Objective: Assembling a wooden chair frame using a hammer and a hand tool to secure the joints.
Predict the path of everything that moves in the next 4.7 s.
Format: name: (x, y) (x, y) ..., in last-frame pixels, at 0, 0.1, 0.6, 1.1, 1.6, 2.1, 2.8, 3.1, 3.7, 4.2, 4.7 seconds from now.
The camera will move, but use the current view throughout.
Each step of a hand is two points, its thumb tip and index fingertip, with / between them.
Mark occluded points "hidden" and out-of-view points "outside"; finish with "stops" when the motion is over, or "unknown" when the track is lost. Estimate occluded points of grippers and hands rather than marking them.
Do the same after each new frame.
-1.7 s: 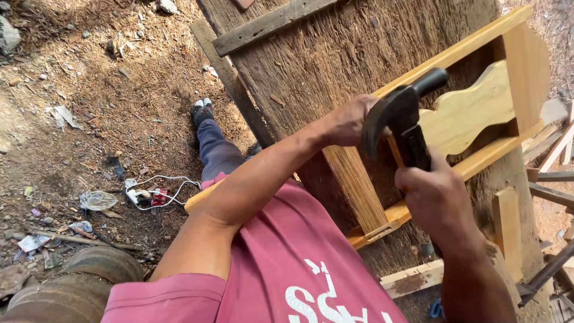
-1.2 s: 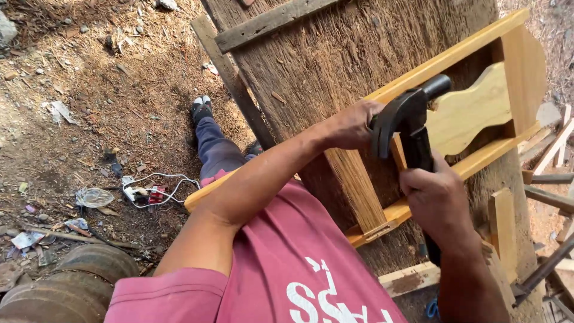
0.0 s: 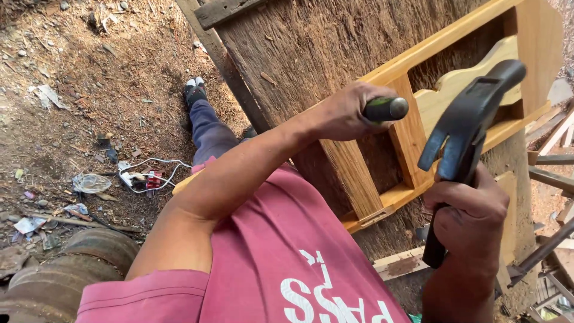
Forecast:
black claw hammer: (462, 148) (469, 145) (445, 137) (494, 162) (509, 154) (420, 138) (349, 211) (340, 238) (379, 254) (357, 248) (326, 218)
chisel with black and green handle: (381, 110) (382, 111) (373, 111) (381, 93) (382, 99) (366, 122) (346, 123) (345, 107) (342, 118) (320, 110) (320, 92)
left hand: (391, 124)/(386, 121) (393, 125)/(386, 121) (384, 126)/(381, 121) (402, 107)/(388, 110) (402, 113)/(382, 110) (384, 133)/(376, 133) (375, 131)/(356, 134) (375, 121)/(358, 124) (368, 128)/(348, 130) (351, 120)/(339, 125) (350, 100)/(336, 100)
right hand: (453, 196)/(426, 203) (453, 194)/(426, 200) (437, 192)/(418, 191) (469, 204)/(442, 202) (466, 181)/(450, 191) (425, 192)/(411, 195) (329, 243)/(323, 223) (312, 274)/(314, 255) (381, 294)/(374, 272) (311, 289)/(333, 259) (270, 244)/(271, 226)

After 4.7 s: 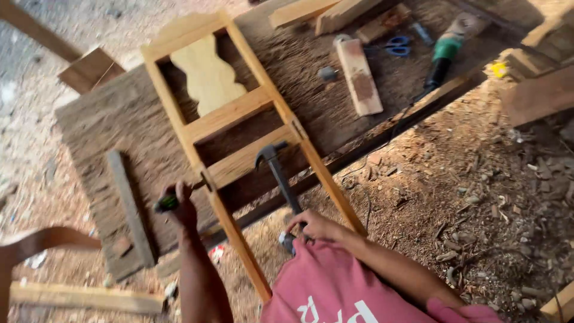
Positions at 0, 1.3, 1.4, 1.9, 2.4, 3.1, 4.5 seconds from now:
black claw hammer: (282, 181) (295, 172) (296, 171) (357, 155) (355, 153) (351, 156) (315, 68)
chisel with black and green handle: (174, 200) (174, 192) (174, 192) (191, 154) (287, 88) (308, 85) (298, 94)
right hand: (305, 227)/(287, 227) (324, 207)/(317, 203) (332, 211)/(322, 197) (360, 191)/(355, 189) (363, 189)/(360, 178) (358, 191)/(364, 177) (372, 125)/(369, 123)

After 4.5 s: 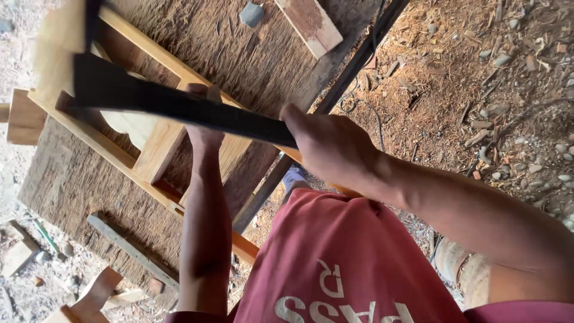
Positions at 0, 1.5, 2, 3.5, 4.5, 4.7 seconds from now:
black claw hammer: (175, 105) (198, 120) (247, 109) (225, 105) (238, 125) (229, 128)
chisel with black and green handle: (208, 95) (199, 98) (210, 113) (213, 108) (207, 119) (203, 116)
left hand: (216, 99)/(222, 106) (218, 98)/(220, 101) (225, 103)/(225, 106) (237, 102)/(239, 106) stops
right hand: (302, 135)/(296, 138) (303, 157)/(274, 136) (320, 162)/(297, 134) (315, 176)/(275, 136) (305, 160)/(279, 127) (307, 169)/(278, 140)

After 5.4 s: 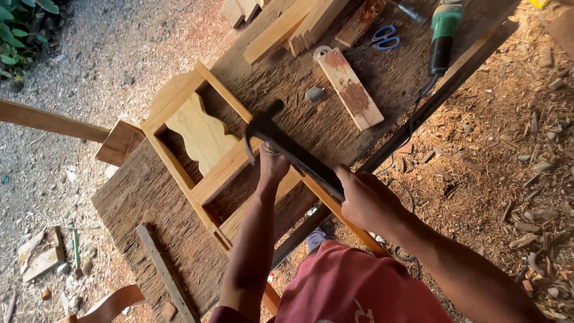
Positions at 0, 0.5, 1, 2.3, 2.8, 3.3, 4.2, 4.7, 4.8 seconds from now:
black claw hammer: (296, 154) (301, 158) (294, 157) (378, 215) (404, 224) (422, 231) hidden hidden hidden
chisel with black and green handle: (272, 149) (272, 150) (272, 152) (275, 147) (270, 149) (269, 149) (291, 260) (300, 305) (289, 311)
left hand: (288, 142)/(297, 153) (290, 144)/(291, 152) (285, 146)/(288, 157) (292, 140)/(286, 151) (284, 144)/(282, 152) (283, 138)/(272, 155) unknown
right hand: (355, 201)/(336, 178) (351, 196)/(329, 171) (339, 190)/(328, 171) (388, 235)/(379, 220) unknown

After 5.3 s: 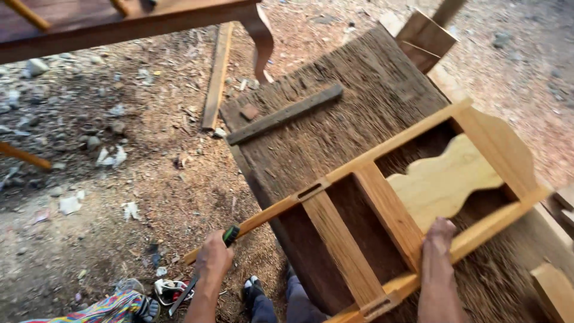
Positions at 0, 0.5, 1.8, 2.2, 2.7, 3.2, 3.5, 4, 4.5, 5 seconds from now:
black claw hammer: hidden hidden outside outside outside outside (376, 287) (376, 286) (384, 272) (365, 262)
chisel with black and green handle: (208, 262) (185, 206) (234, 171) (344, 211) (370, 235) (362, 239) (359, 236) (354, 231) (350, 226) (345, 226)
wooden chair back frame: (391, 214) (365, 168) (349, 152) stops
left hand: (229, 243)/(225, 235) (210, 194)/(210, 189) (250, 167)/(241, 163) (363, 231)/(352, 222) (380, 257)/(371, 248) (372, 254)/(365, 249) (353, 242)/(353, 241) (350, 241)/(348, 239) (349, 238)/(346, 238) (361, 239)/(356, 243)
right hand: (436, 217)/(437, 220) (415, 176)/(413, 179) outside outside outside outside outside outside outside/(334, 314) outside/(329, 314)

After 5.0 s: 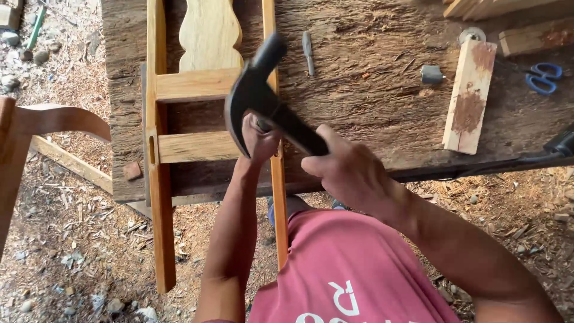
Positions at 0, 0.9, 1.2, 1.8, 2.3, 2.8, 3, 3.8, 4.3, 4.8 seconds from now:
black claw hammer: (287, 121) (332, 128) (318, 122) (328, 135) (326, 137) (301, 152) (305, 127) (287, 151) (316, 135) (318, 140)
chisel with black and green handle: (262, 124) (267, 109) (267, 114) (268, 126) (266, 130) (268, 141) (264, 132) (261, 145) (274, 132) (280, 143)
left hand: (281, 115)/(282, 121) (290, 113)/(279, 115) (286, 113)/(279, 117) (296, 129)/(286, 130) (294, 126)/(285, 139) (287, 130)/(285, 121) (280, 129)/(281, 136) (282, 126)/(284, 133) (282, 128)/(277, 133) (291, 141)/(284, 142)
right hand: (330, 163)/(313, 177) (365, 181)/(360, 193) (346, 174)/(342, 190) (355, 180)/(355, 197) (361, 185)/(360, 201) (335, 185)/(335, 196) (342, 186)/(337, 201) (326, 181)/(325, 195) (353, 185)/(353, 199) (361, 193)/(341, 204)

